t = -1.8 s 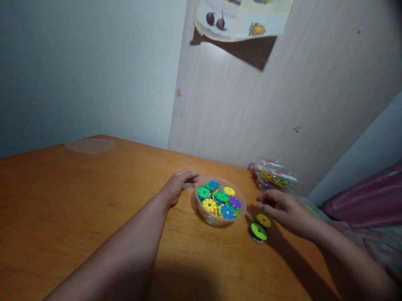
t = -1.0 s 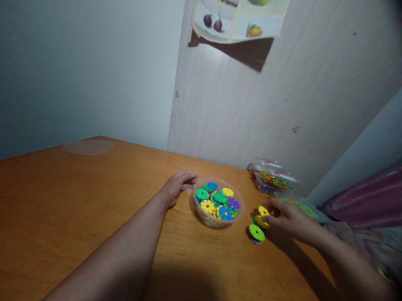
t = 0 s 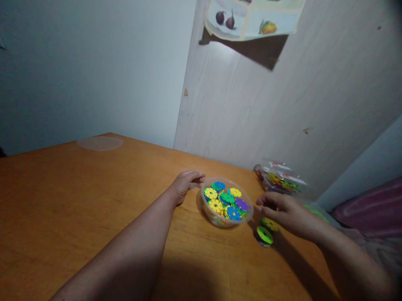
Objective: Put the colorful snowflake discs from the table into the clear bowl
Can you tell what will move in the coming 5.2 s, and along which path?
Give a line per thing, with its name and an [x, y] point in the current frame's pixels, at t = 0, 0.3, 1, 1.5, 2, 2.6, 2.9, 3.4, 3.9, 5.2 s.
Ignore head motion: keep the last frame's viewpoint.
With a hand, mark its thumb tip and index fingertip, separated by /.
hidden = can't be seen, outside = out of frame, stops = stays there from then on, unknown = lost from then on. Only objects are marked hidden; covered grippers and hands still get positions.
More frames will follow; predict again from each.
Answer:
lime green snowflake disc: [264, 234] [264, 232] [240, 194] [219, 184] stops
yellow snowflake disc: [270, 224] [270, 224] [270, 224] [270, 224] [269, 222] [253, 194] [235, 192] stops
yellow snowflake disc: hidden hidden hidden hidden hidden [270, 224] [270, 224] [270, 224] [266, 204] [242, 202]
yellow snowflake disc: hidden hidden [266, 235] [266, 235] [266, 235] [266, 235] [266, 235] [266, 235] [266, 235] [264, 213]
right hand: [260, 209]/[260, 212] [266, 244]/[260, 231] [239, 201]/[240, 193] [244, 188]/[244, 187] [273, 231]/[267, 224] [251, 199]/[253, 195] [242, 193]/[243, 186] [277, 234]/[268, 227] [266, 212]/[264, 206] [263, 221]/[262, 217]

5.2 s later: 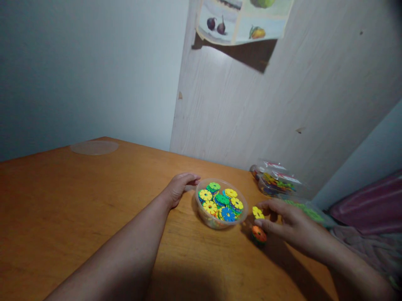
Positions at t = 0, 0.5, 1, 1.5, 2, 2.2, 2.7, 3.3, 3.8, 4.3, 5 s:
yellow snowflake disc: [258, 213] [228, 214] stops
orange snowflake disc: [259, 233] [259, 233] [257, 233] [241, 208] [214, 203] [214, 203] [209, 207] stops
green snowflake disc: hidden hidden hidden [257, 236] [257, 236] [257, 236] [257, 236] [259, 235] [235, 201] [205, 195] [205, 195]
right hand: [258, 222]/[257, 218] [254, 217]/[254, 217] [259, 240]/[257, 236] [242, 217]/[243, 208] [215, 213]/[218, 206] [214, 212]/[218, 207] [244, 204]/[244, 205] [257, 242]/[257, 237] [235, 207]/[236, 198] [242, 201]/[242, 203] [258, 235]/[257, 231]

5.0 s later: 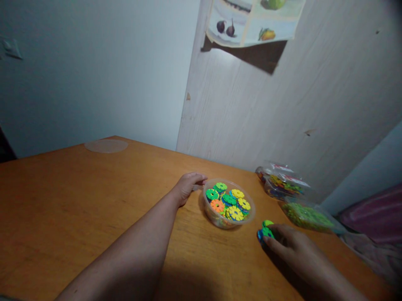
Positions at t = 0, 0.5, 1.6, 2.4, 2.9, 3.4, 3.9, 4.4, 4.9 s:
green snowflake disc: [267, 232] [266, 234] [229, 199] stops
blue snowflake disc: [260, 235] [260, 235] [265, 238] [253, 198] [237, 192] stops
lime green snowflake disc: [268, 223] [268, 223] [268, 223] [268, 223] [268, 223] [269, 224] [274, 223] [272, 222] [247, 189]
right hand: [265, 236]/[264, 233] [267, 240]/[263, 235] [266, 232]/[266, 234] [254, 201]/[252, 195] [269, 209]/[268, 206] [269, 227]/[271, 230] [268, 228]/[271, 229] [270, 224]/[269, 229] [254, 195]/[249, 193]

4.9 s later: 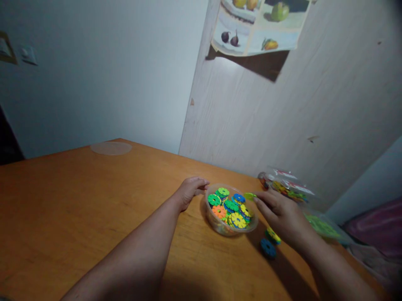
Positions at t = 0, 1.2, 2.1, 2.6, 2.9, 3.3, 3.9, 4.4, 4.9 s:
lime green snowflake disc: [250, 196] [224, 191] stops
yellow snowflake disc: [274, 236] [272, 229] [215, 199] stops
light blue snowflake disc: [268, 247] [268, 247] [268, 247] [267, 245] [269, 242] [241, 203] [228, 206] stops
green snowflake disc: hidden hidden [272, 233] [272, 233] [272, 233] [272, 233] [272, 233] [274, 229] [237, 200]
right hand: [257, 201]/[251, 200] [272, 233]/[271, 233] [250, 205]/[246, 203] [265, 248]/[267, 247] [268, 245]/[270, 244] [245, 209]/[243, 203] [272, 221]/[272, 221] [270, 232]/[271, 229] [237, 205]/[237, 199]

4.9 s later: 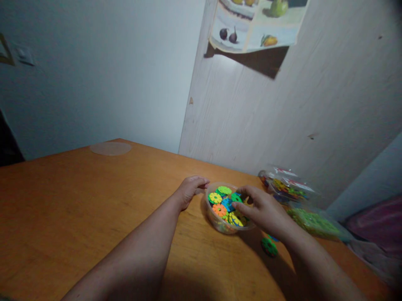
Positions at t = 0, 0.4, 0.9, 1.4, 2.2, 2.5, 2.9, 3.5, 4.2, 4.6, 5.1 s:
blue snowflake disc: hidden [273, 233] [272, 231] [275, 228] [229, 203] stops
blue snowflake disc: hidden hidden hidden hidden [273, 234] [273, 234] [272, 230] [247, 211] [240, 217] stops
green snowflake disc: hidden hidden hidden hidden hidden hidden hidden hidden [271, 231] [275, 227] [233, 204]
right hand: [237, 204]/[237, 197] [269, 213]/[269, 216] [271, 235]/[271, 234] [272, 234]/[273, 230] [250, 202]/[249, 199] [272, 222]/[273, 221] [272, 234]/[272, 234] [248, 218]/[245, 210] [268, 232]/[274, 234] [273, 226]/[279, 228] [235, 198]/[237, 202]

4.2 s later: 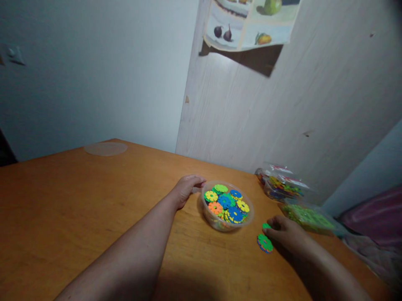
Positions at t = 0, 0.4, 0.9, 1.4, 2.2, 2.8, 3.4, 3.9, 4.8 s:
green snowflake disc: [267, 227] [270, 223] [228, 202] [217, 208] stops
green snowflake disc: [264, 242] [264, 242] [264, 242] [264, 242] [262, 244] [263, 239] [239, 200] [226, 200] [226, 200]
orange snowflake disc: hidden hidden hidden hidden hidden [261, 236] [261, 236] [261, 236] [262, 209]
right hand: [264, 229]/[270, 231] [268, 223]/[275, 225] [230, 196]/[232, 199] [265, 219]/[271, 223] [264, 240]/[273, 244] [264, 237]/[264, 245] [243, 195]/[243, 202] [261, 218]/[268, 222] [267, 204]/[270, 211]

